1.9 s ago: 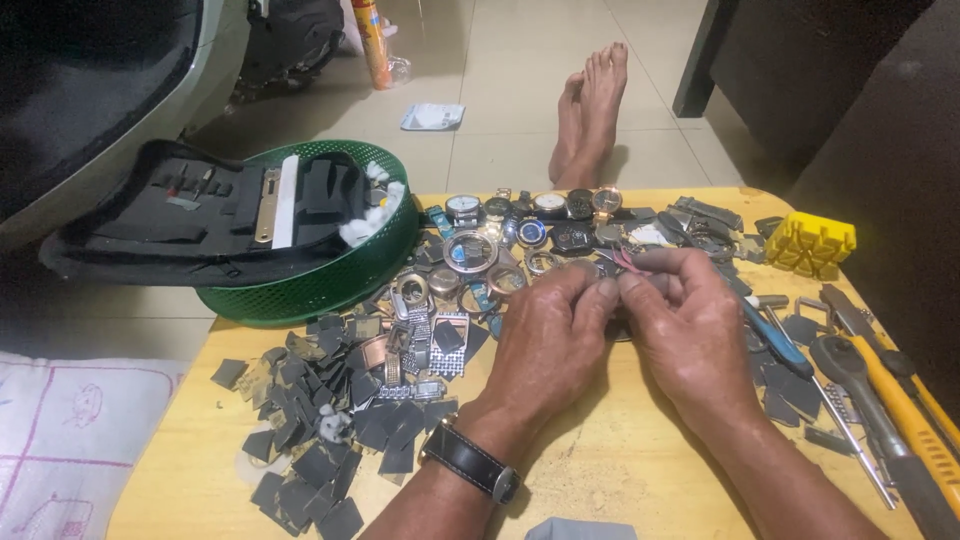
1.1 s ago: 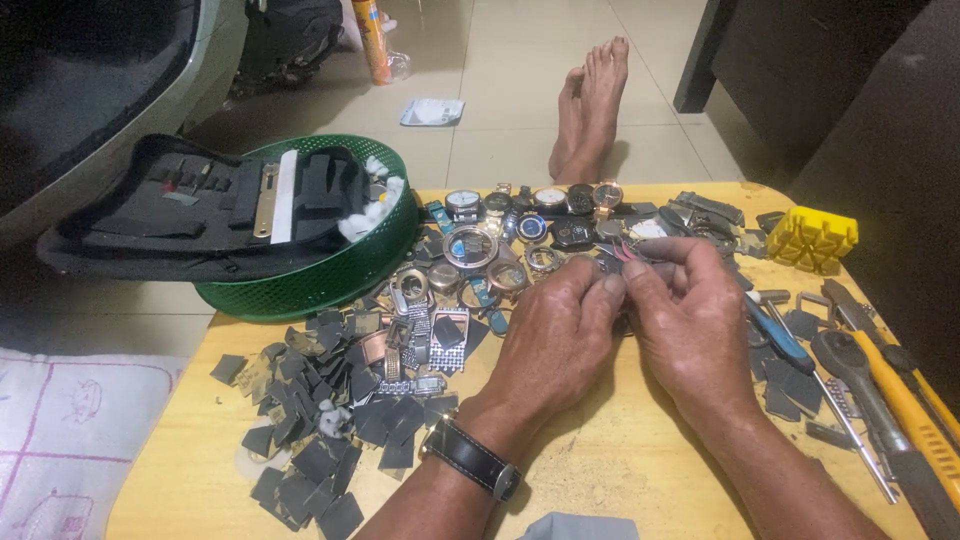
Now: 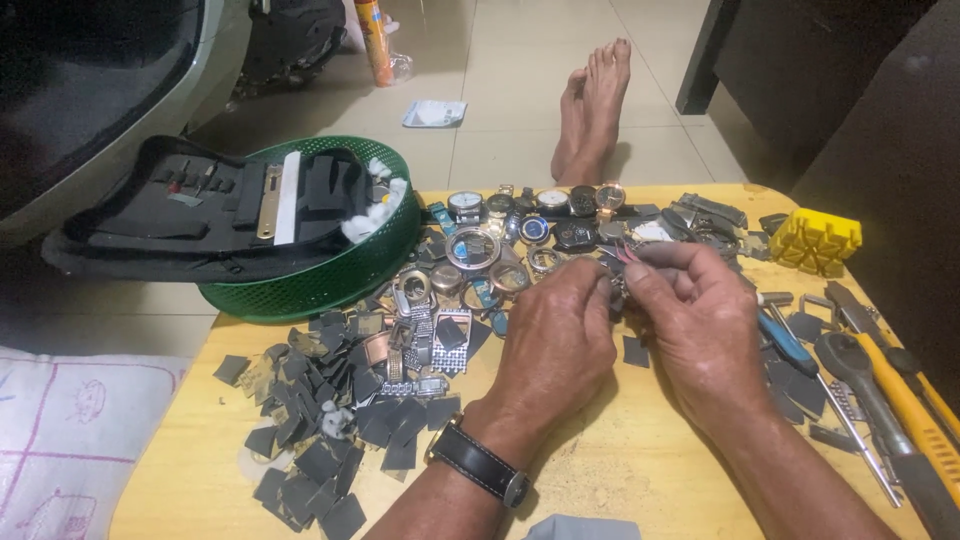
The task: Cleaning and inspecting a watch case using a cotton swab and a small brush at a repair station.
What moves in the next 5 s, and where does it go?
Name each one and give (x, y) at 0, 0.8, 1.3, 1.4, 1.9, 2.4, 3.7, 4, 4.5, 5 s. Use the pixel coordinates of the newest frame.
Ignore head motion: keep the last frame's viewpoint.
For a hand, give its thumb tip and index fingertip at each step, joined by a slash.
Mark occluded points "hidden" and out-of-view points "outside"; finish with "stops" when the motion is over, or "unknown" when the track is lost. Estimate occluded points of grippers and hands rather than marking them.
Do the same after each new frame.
left hand: (590, 282)/(617, 292) (596, 286)/(619, 298) (595, 284)/(619, 290) (594, 283)/(619, 288) (594, 280)/(622, 283) (602, 288)/(631, 291) (597, 293)/(622, 293) (601, 298)/(623, 302) (605, 297)/(626, 306) (599, 283)/(623, 297)
right hand: (631, 270)/(642, 247) (637, 278)/(644, 258) (646, 270)/(666, 241) (646, 271)/(667, 239) (636, 274)/(630, 241) (650, 260)/(644, 243) (633, 277)/(647, 254) (636, 275)/(651, 254) (640, 268)/(657, 247) (642, 262)/(649, 246)

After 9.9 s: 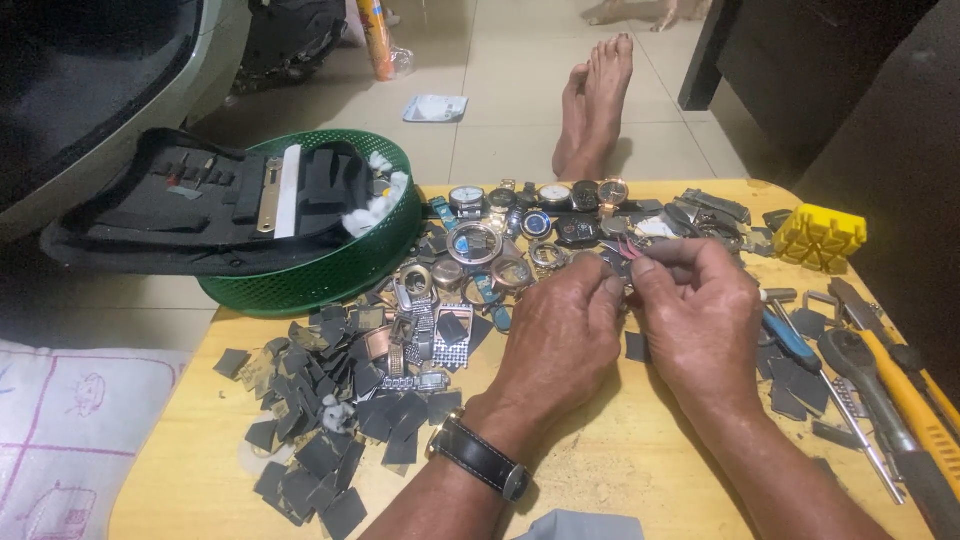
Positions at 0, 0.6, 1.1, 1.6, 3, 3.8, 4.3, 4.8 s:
left hand: (605, 280)/(625, 302) (605, 278)/(625, 300) (612, 284)/(629, 305) (605, 278)/(625, 299) (594, 270)/(621, 291) (602, 278)/(627, 290) (588, 276)/(620, 277) (591, 280)/(617, 278)
right hand: (650, 269)/(657, 252) (649, 268)/(655, 250) (652, 265)/(658, 248) (651, 264)/(657, 247) (646, 259)/(652, 242) (642, 256)/(647, 240) (645, 260)/(634, 245) (654, 266)/(641, 238)

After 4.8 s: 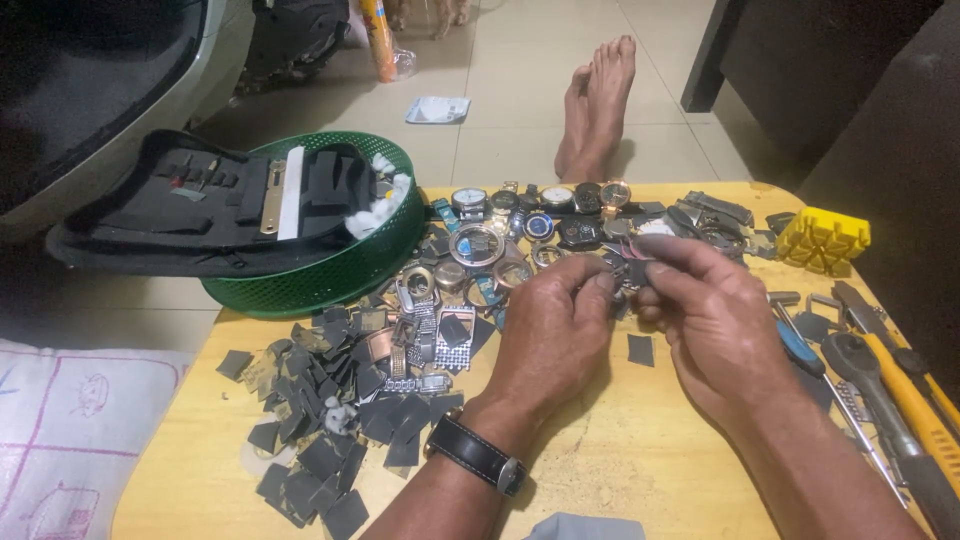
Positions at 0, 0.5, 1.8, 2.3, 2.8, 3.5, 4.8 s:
right hand: (656, 269)/(643, 240) (653, 268)/(646, 227) (636, 267)/(644, 253) (634, 270)/(643, 256) (632, 267)/(638, 254) (641, 259)/(653, 253) (627, 278)/(637, 263)

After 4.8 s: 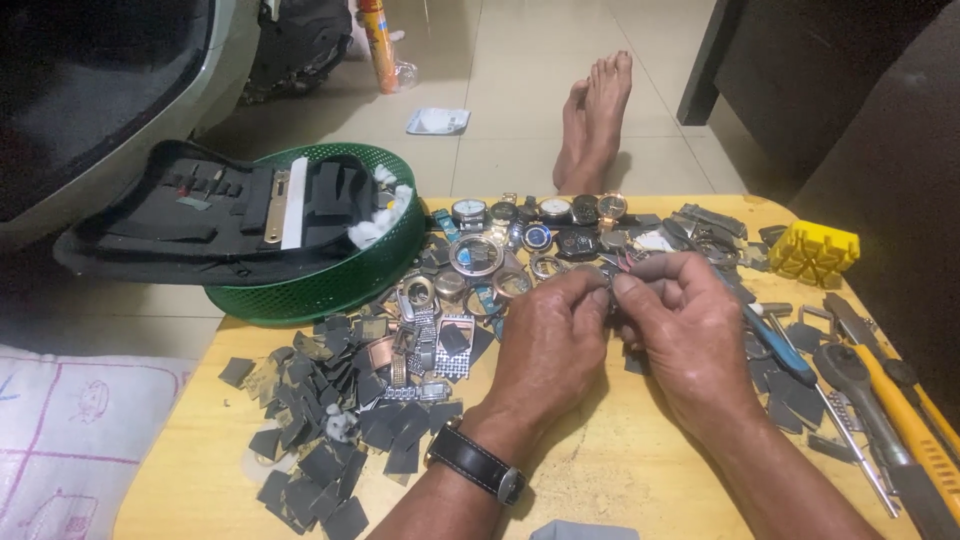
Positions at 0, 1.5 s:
left hand: (594, 294)/(619, 294) (600, 300)/(615, 315)

